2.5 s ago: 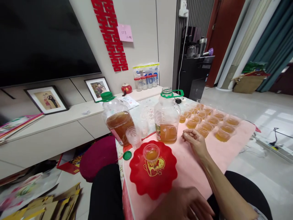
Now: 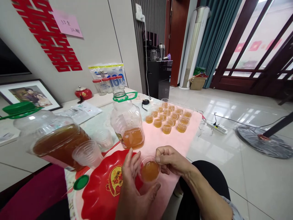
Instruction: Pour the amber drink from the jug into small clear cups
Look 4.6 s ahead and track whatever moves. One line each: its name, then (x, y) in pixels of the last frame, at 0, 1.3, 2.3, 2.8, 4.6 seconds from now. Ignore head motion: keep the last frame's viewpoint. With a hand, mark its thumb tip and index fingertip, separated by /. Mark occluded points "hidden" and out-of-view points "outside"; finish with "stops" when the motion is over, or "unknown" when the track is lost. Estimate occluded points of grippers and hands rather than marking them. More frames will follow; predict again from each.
small clear plastic cup: (150, 170) (178, 133) stops
left hand: (153, 177)/(128, 153) (167, 195)/(164, 171) (167, 195)/(165, 172) (167, 197)/(165, 171) (111, 140)/(106, 137)
right hand: (153, 157)/(156, 163) (185, 128)/(182, 129) (186, 128)/(183, 130) (189, 131)/(187, 131) (149, 140)/(152, 145)

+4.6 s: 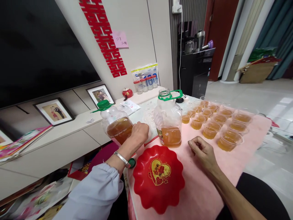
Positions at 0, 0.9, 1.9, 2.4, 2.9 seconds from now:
left hand: (151, 134)/(147, 130) (144, 127)/(141, 127) unknown

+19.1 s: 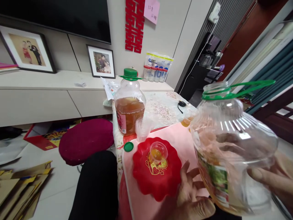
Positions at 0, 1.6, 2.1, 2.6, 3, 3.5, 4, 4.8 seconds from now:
small clear plastic cup: (158, 154) (158, 154) (158, 154) (158, 154) (158, 154) (161, 155) (172, 155) (185, 134)

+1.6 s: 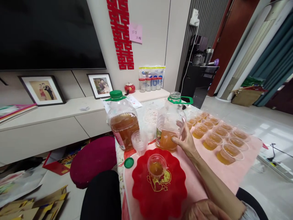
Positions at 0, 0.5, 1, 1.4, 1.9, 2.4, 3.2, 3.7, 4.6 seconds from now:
small clear plastic cup: (157, 167) (157, 167) (157, 167) (156, 167) (160, 169) (171, 167) (186, 139) (183, 134) (180, 131)
right hand: (176, 132)/(179, 120) (195, 133)/(192, 133) (166, 157)/(167, 159) (163, 159)/(165, 161) (163, 158)/(164, 163) (173, 153)/(174, 160) (191, 132)/(189, 134) (187, 128)/(184, 129) (183, 124)/(181, 125)

